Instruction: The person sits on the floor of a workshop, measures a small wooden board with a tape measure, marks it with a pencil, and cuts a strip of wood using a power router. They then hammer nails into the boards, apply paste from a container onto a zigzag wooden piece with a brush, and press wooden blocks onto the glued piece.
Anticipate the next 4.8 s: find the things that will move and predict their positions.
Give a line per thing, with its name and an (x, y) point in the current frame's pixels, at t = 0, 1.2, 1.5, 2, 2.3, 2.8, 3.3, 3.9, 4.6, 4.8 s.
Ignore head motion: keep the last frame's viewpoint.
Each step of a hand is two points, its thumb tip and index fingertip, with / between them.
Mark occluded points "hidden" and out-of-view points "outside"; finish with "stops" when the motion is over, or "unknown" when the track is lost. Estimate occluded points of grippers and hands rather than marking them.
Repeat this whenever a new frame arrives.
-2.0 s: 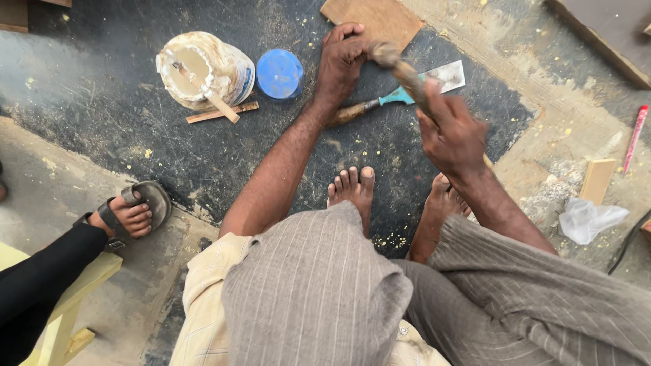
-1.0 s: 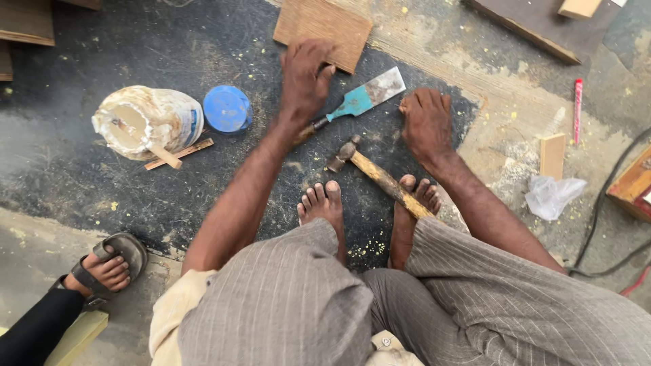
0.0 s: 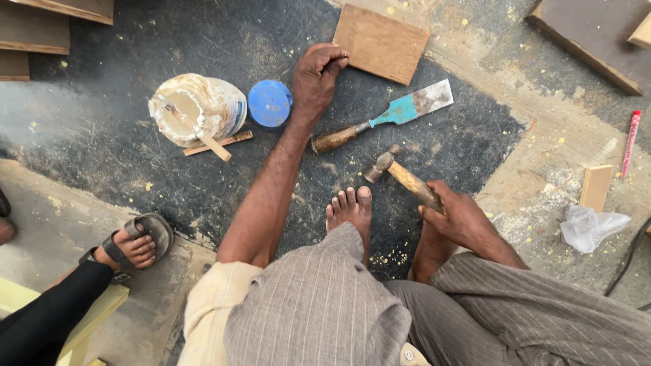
wooden-handled hammer: (417, 187) (410, 94) (407, 93) (410, 95) (402, 99) (400, 98) (404, 95) (404, 93) (396, 96) (402, 97)
left hand: (350, 57)/(348, 51) (355, 61)/(357, 57) (347, 61)/(350, 58) (348, 66)/(346, 64) (344, 65)/(345, 63) (344, 65)/(347, 62) (342, 62)/(344, 62) (348, 69)/(342, 51) (351, 67)/(334, 20) (353, 69)/(333, 23)
right hand: (420, 209)/(428, 184) (411, 119)/(411, 84) (411, 120)/(410, 87) (411, 120)/(416, 88) (403, 121)/(404, 89) (405, 119)/(406, 86) (405, 115)/(404, 85) (405, 118)/(409, 86) (402, 117)/(397, 83) (401, 114)/(398, 83)

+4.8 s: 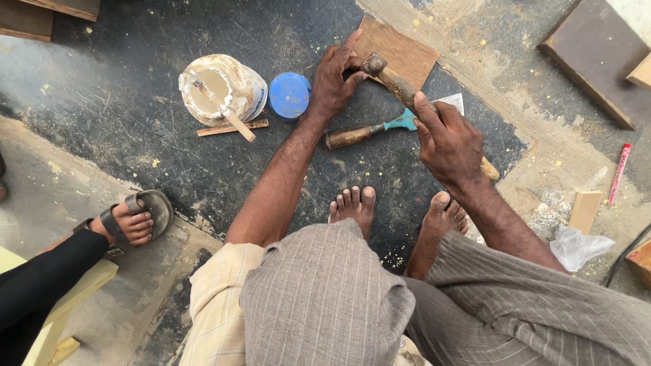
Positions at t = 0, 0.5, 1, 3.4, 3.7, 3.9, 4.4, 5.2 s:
wooden-handled hammer: (417, 106) (507, 173) (513, 179) stops
small rectangular wooden board: (392, 55) (395, 56) (385, 69) stops
zigzag wooden piece: (36, 16) (36, 16) outside outside outside outside outside outside
left hand: (370, 76)/(358, 30) (363, 74)/(371, 42) outside outside outside outside outside outside
right hand: (414, 123)/(415, 92) (504, 177)/(515, 159) outside unknown

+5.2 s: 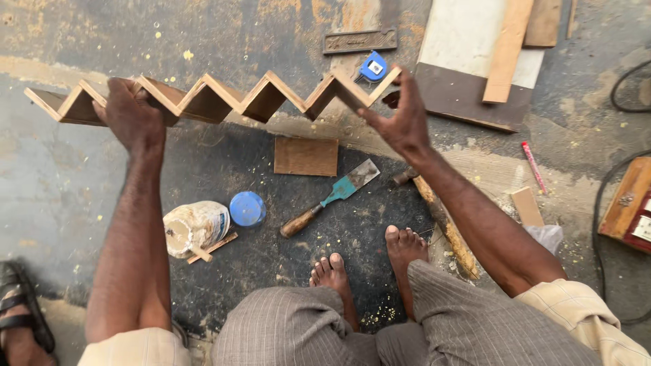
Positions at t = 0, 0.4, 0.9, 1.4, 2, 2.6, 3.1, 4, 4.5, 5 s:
zigzag wooden piece: (224, 100) (219, 121) (370, 85) (555, 232) (552, 300) (551, 293) (562, 299) (514, 267) stops
white glue container: (195, 228) (195, 228) (195, 228) (195, 228) (195, 228) (195, 228) (195, 228) (195, 228) (195, 228) (186, 212)
left hand: (136, 91)/(133, 90) (137, 116)/(134, 120) (285, 119)/(279, 106) (499, 257)/(496, 249) (471, 356)/(488, 350) (438, 316)/(469, 277) (484, 285)/(494, 250) (444, 232)/(445, 220) (323, 225)/(312, 222) (212, 203)/(147, 216)
right hand: (358, 111)/(396, 63) (341, 121)/(369, 77) (585, 139)/(647, 114) outside outside outside outside outside (564, 331)/(560, 319) (468, 250)/(471, 231)

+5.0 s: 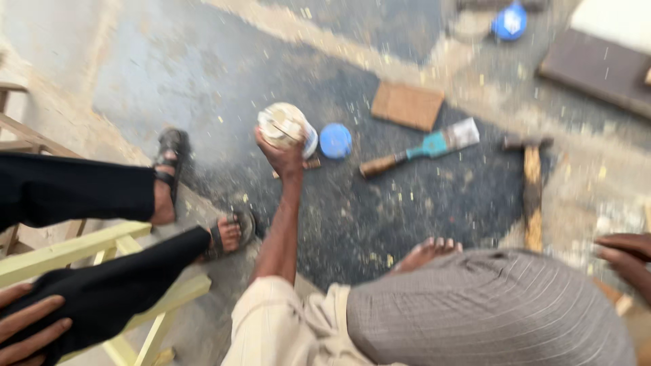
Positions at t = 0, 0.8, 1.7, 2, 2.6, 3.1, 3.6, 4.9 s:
white glue container: (286, 128) (443, 54) (505, 66) (554, 84) outside outside outside outside
wooden glue applicator stick: hidden (517, 81) (616, 71) (650, 162) outside outside outside outside
left hand: (307, 131)/(255, 126) (465, 93)/(422, 39) (500, 108)/(468, 40) (519, 120)/(496, 39) outside outside outside outside
right hand: (563, 244)/(574, 229) (576, 112)/(576, 85) outside outside outside outside outside outside

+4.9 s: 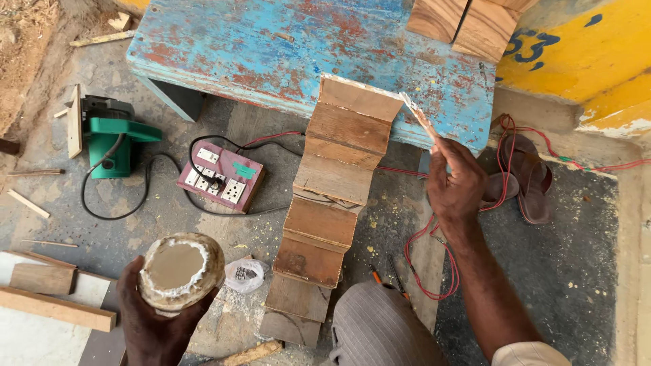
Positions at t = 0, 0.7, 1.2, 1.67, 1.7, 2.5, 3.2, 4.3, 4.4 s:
white glue container: (181, 271) (185, 266) (186, 266) (183, 265) (183, 266) (193, 260) (190, 266) (198, 262) (201, 262)
wooden glue applicator stick: (422, 120) (422, 113) (346, 96) (346, 89) (347, 90) (354, 98) (354, 87) (400, 92) (381, 96)
left hand: (211, 295)/(140, 262) (214, 291)/(145, 256) (216, 288)/(145, 254) (216, 286)/(144, 251) (216, 286)/(144, 251) (221, 284)/(153, 246) (219, 288)/(150, 250) (224, 287)/(158, 247) (226, 287)/(160, 247)
right hand: (436, 149)/(439, 135) (432, 150)/(435, 132) (364, 131)/(364, 119) (347, 121)/(345, 111) (344, 122)/(342, 112) (366, 132)/(367, 118) (356, 132)/(358, 116) (401, 143)/(404, 129) (387, 144)/(391, 129)

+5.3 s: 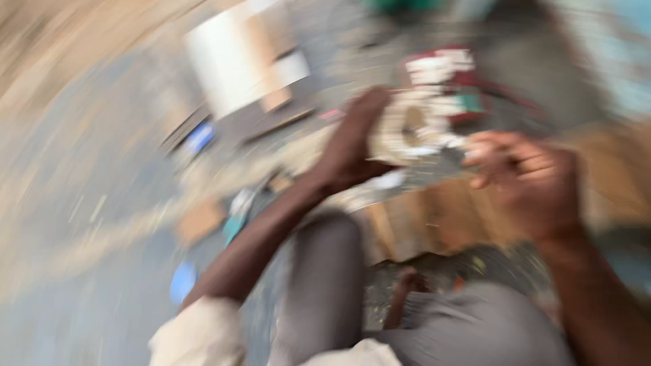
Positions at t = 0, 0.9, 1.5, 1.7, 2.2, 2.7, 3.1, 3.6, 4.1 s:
wooden-handled hammer: (290, 185) (290, 185) (290, 185) (299, 200) (440, 235) outside outside stops
small rectangular wooden board: (200, 221) (200, 221) (200, 210) (149, 235) (322, 116) outside outside outside outside
white glue container: (412, 127) (108, 280) (118, 288) (118, 288) hidden hidden hidden hidden hidden
wooden glue applicator stick: (453, 142) (100, 276) (100, 276) (100, 276) hidden hidden hidden hidden hidden
left hand: (400, 166)/(386, 92) (136, 261)/(83, 291) (207, 224)/(186, 200) (155, 231)/(152, 222) (316, 153)/(322, 102) outside outside (642, 166)/outside (626, 130)/outside
right hand: (493, 155)/(484, 147) (403, 142)/(406, 140) (393, 217)/(397, 216) (301, 217)/(305, 198) (429, 256)/(440, 242) outside outside outside outside

